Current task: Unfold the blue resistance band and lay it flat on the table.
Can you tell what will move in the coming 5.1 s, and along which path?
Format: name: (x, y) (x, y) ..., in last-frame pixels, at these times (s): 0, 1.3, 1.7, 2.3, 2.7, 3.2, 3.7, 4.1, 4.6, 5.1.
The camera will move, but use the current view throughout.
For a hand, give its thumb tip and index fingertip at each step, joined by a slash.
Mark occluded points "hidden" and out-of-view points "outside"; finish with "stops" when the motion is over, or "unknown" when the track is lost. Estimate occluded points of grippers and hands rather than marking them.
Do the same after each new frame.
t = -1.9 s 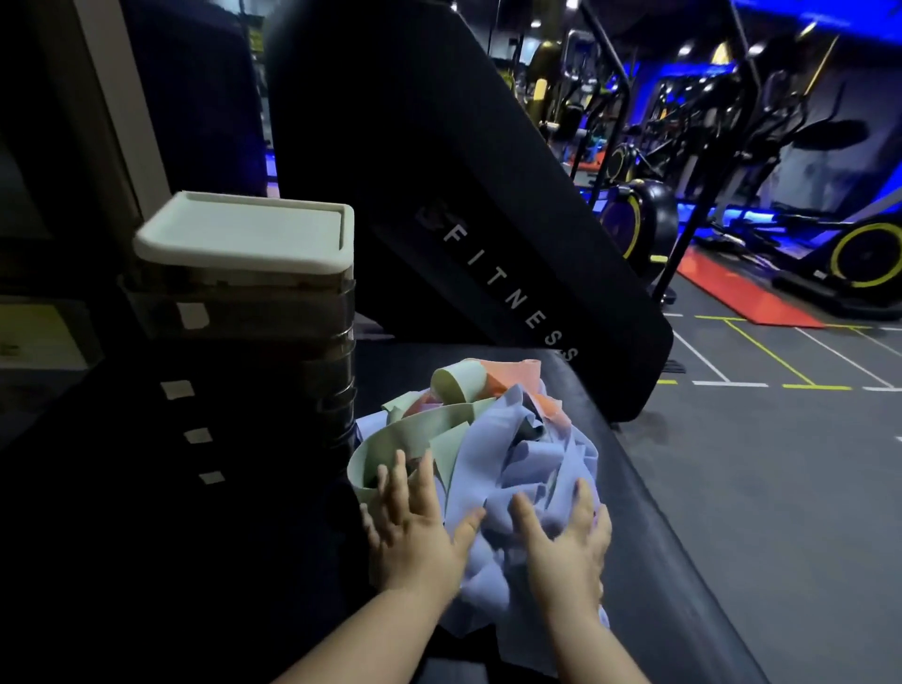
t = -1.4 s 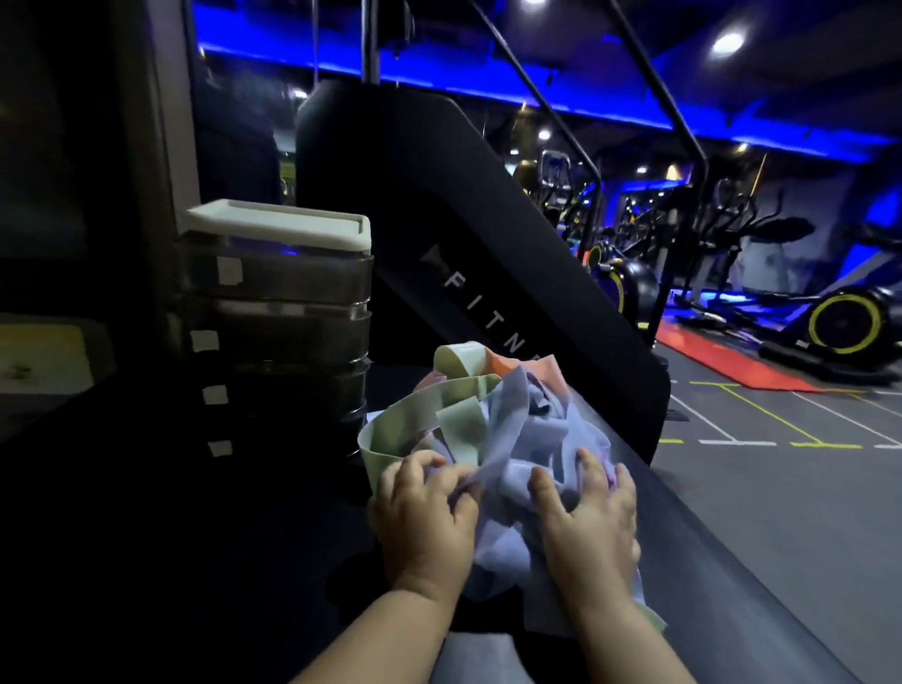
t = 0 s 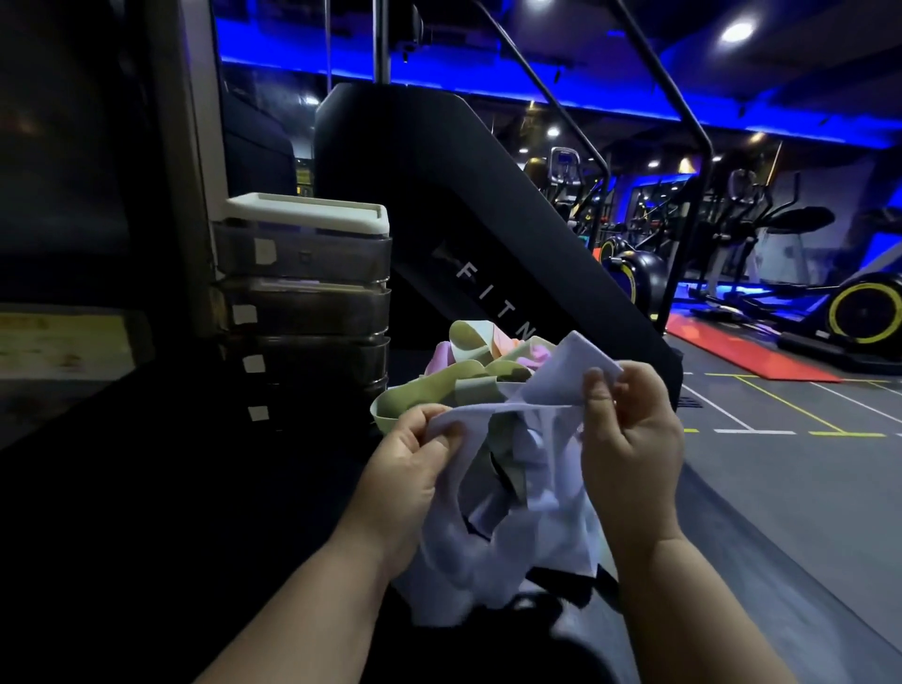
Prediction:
blue resistance band: (514, 430) (312, 537) (308, 509) (294, 521) (296, 574) (277, 580) (226, 588) (166, 575) (135, 564) (134, 559)
left hand: (457, 432)/(465, 426) (241, 592)/(245, 605) (177, 548)/(193, 531) (155, 562)/(188, 550) (188, 649)/(196, 603) outside/(159, 582) outside/(135, 652) outside outside/(26, 554) (36, 663)/(35, 640)
right hand: (594, 371)/(592, 390) (427, 403)/(424, 413) (422, 416)/(419, 423) (428, 422)/(419, 423) (431, 424)/(421, 430) (417, 434)/(413, 439) (376, 427)/(369, 434) (290, 410)/(280, 419) (250, 417)/(248, 421) (255, 442)/(252, 425)

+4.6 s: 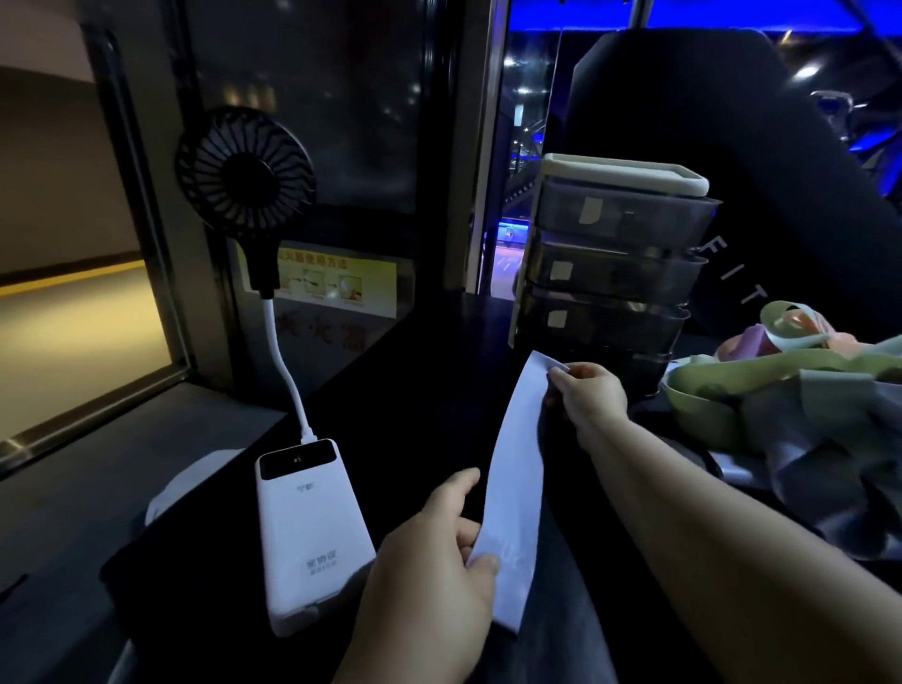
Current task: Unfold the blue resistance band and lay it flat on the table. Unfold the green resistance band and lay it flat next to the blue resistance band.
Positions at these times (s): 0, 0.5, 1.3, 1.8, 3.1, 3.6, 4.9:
blue resistance band: (517, 472) (520, 469) (497, 481) (484, 476) (478, 465) stops
green resistance band: (754, 381) (754, 381) (754, 381) (754, 381) (754, 381) (754, 381) (816, 399)
left hand: (492, 542)/(479, 443) (503, 529)/(502, 511) (457, 547)/(485, 514) (431, 552)/(471, 513) (478, 565)/(495, 548) (655, 515)/(659, 504) (854, 363)/(838, 367)
right hand: (552, 367)/(550, 371) (559, 391)/(554, 375) (517, 382)/(514, 369) (505, 406)/(503, 370) (538, 430)/(537, 413) (737, 446)/(752, 470) outside

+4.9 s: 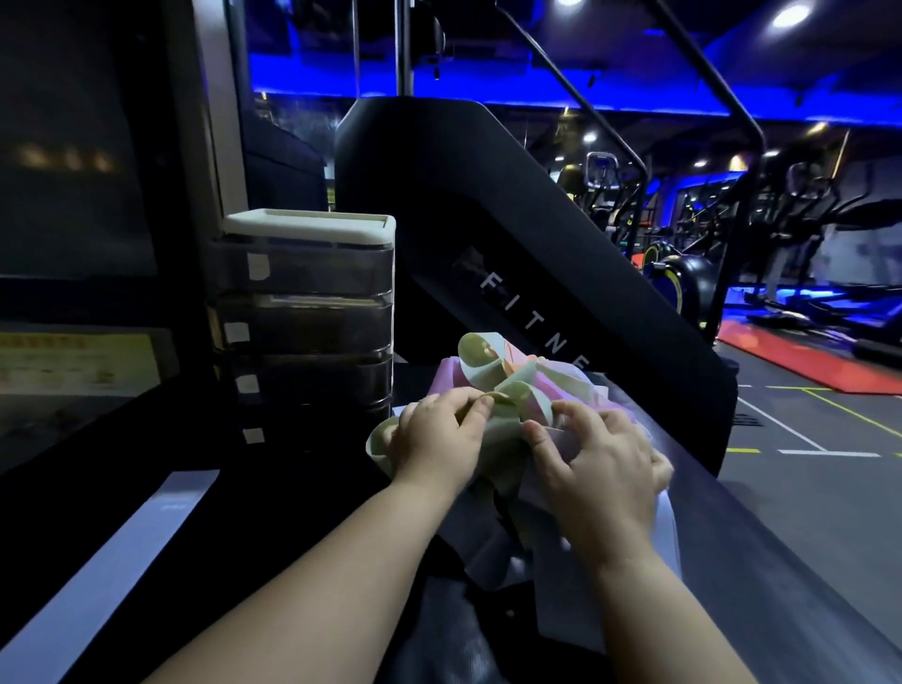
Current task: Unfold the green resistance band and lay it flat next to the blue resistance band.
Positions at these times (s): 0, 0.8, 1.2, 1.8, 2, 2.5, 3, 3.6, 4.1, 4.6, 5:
green resistance band: (496, 423) (497, 467) (435, 498) (458, 545) (475, 492) (513, 463) (475, 481) (509, 493) (557, 467) (563, 444) (557, 446)
left hand: (484, 390)/(486, 393) (477, 436)/(483, 444) (424, 442)/(438, 438) (434, 474)/(451, 474) (488, 527)/(472, 484) (453, 515)/(461, 499) (463, 501)/(471, 490) (492, 527)/(478, 541) (471, 601)/(481, 546) (418, 496)/(410, 495) (410, 513)/(440, 476)
right hand: (529, 420)/(549, 408) (539, 418)/(535, 459) (438, 499)/(440, 434) (451, 483)/(459, 471) (470, 467)/(479, 469) (587, 408)/(590, 425) (478, 464)/(506, 412) (550, 432)/(594, 380) (617, 411)/(685, 378) (616, 411)/(707, 379) (614, 410)/(712, 376)

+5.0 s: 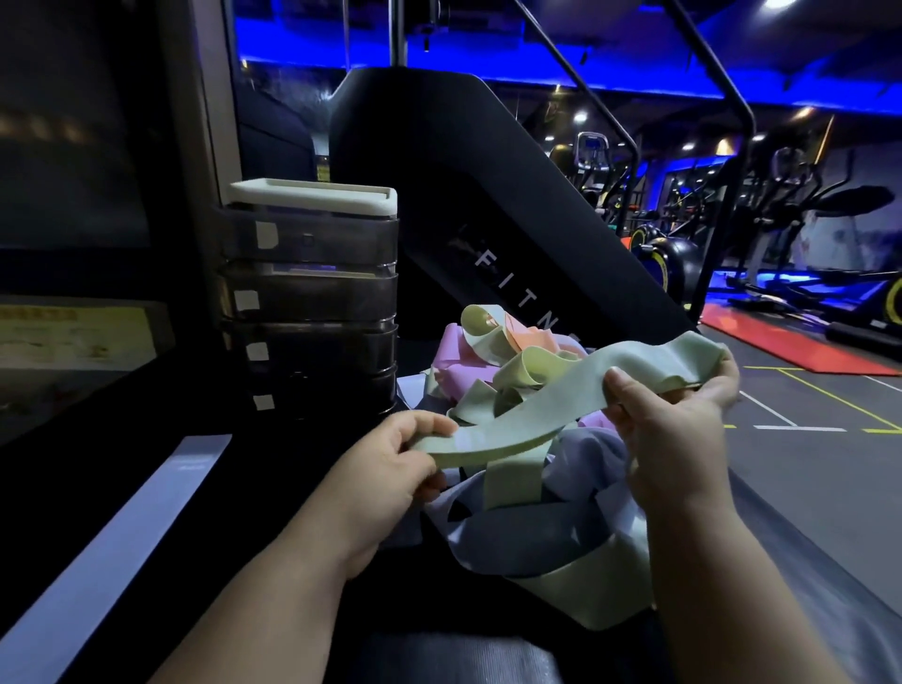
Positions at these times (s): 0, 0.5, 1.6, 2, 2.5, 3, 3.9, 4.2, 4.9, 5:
green resistance band: (564, 402) (514, 427) (155, 583) (162, 576) (173, 570) (171, 573) (177, 568) stops
green resistance band: (585, 571) (585, 571) hidden hidden hidden hidden hidden hidden (549, 542) (550, 544)
left hand: (427, 465)/(454, 431) (370, 485)/(378, 451) (10, 683)/outside (14, 682)/outside outside/(18, 668) outside (90, 676)/(79, 663) (275, 577)/(270, 579) (477, 488)/(469, 475) (466, 490)/(470, 488)
right hand: (615, 370)/(704, 339) (586, 379)/(646, 336) (258, 439)/(265, 435) (247, 459)/(262, 444) (269, 444)/(267, 445) (273, 450)/(272, 448) (285, 463)/(305, 431) (391, 446)/(390, 430) (490, 458)/(498, 434) (496, 466)/(504, 438)

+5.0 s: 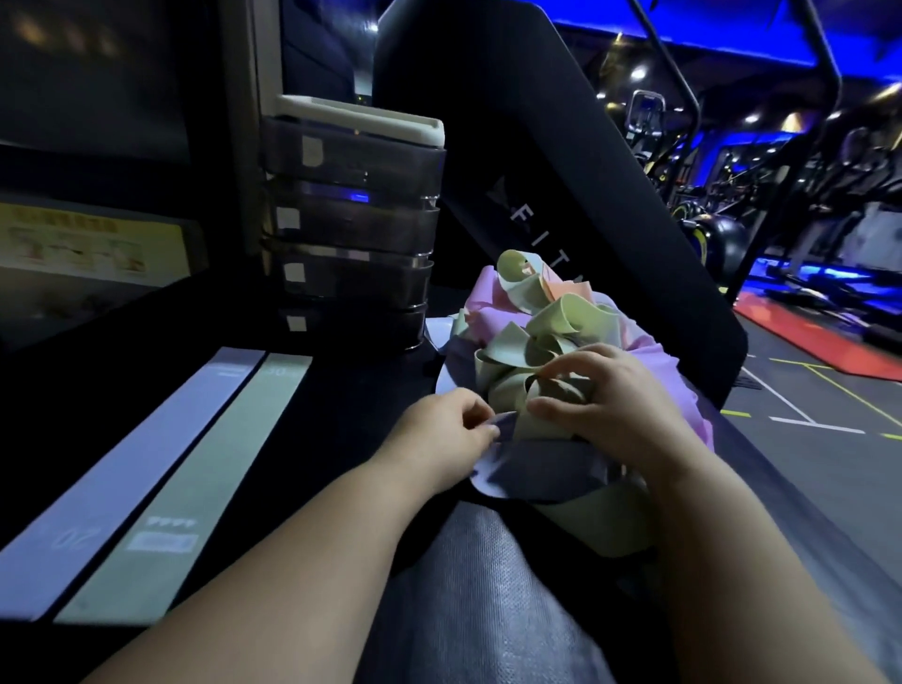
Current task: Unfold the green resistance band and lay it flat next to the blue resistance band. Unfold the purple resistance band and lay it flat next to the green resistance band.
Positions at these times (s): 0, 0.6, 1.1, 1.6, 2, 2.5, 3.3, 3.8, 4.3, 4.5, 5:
lavender-purple resistance band: (536, 468) (507, 425) (516, 398) (543, 506) (534, 451) (536, 388) (562, 477) (562, 490) (554, 445) (549, 428) (544, 416)
green resistance band: (571, 479) (595, 438) (626, 409) (608, 413) (632, 411) (622, 428) (595, 452) (586, 441) (614, 427) (623, 411) (647, 393)
left hand: (490, 426)/(494, 424) (478, 361)/(460, 389) (436, 326)/(418, 343) (582, 469)/(545, 433) (535, 432)/(512, 443) (458, 362)/(445, 376) (575, 511)/(551, 468) (563, 477)/(512, 477) (543, 430)/(500, 441) (516, 414)/(495, 387) (479, 371)/(452, 411)
right hand: (524, 404)/(534, 381) (590, 358)/(601, 362) (681, 316)/(703, 323) (622, 335)/(635, 314) (677, 322)/(675, 323) (734, 321)/(738, 322) (576, 403)/(607, 357) (561, 426)/(593, 411) (593, 369)/(596, 365) (624, 349)/(624, 344) (728, 317)/(718, 338)

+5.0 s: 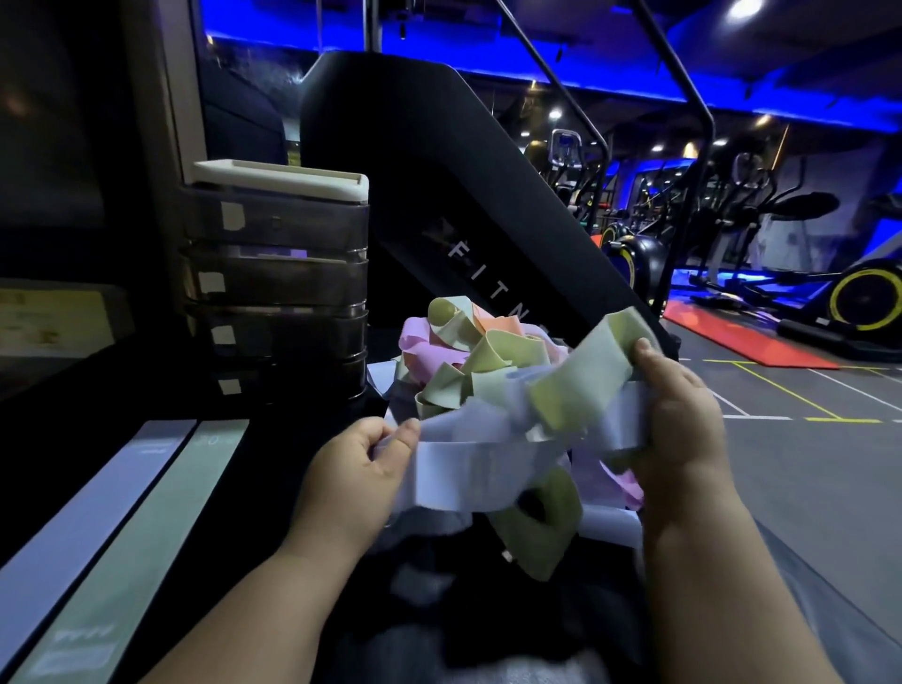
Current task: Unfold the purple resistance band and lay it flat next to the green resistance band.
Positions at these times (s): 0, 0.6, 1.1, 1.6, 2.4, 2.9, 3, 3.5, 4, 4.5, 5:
lavender-purple resistance band: (479, 454) (453, 483) (440, 467) (440, 469) (442, 440) (490, 410) stops
green resistance band: (564, 423) (538, 481) (533, 511) stops
left hand: (413, 418)/(390, 461) (424, 445)/(393, 466) (411, 418)/(394, 424) (414, 409)/(400, 417) (392, 407)/(377, 417) (387, 424)/(357, 434) (378, 406)/(342, 425) (372, 394)/(366, 393) (335, 426)/(328, 407) (366, 459)/(372, 417) (370, 433)/(370, 437)
right hand: (630, 342)/(624, 362) (557, 401)/(618, 390) (526, 393)/(543, 412) (508, 391)/(520, 382) (502, 395)/(486, 402) (579, 348)/(561, 365) (588, 350)/(566, 366) (606, 356)/(600, 353) (633, 367)/(623, 355) (614, 358)/(613, 358) (621, 364)/(621, 362)

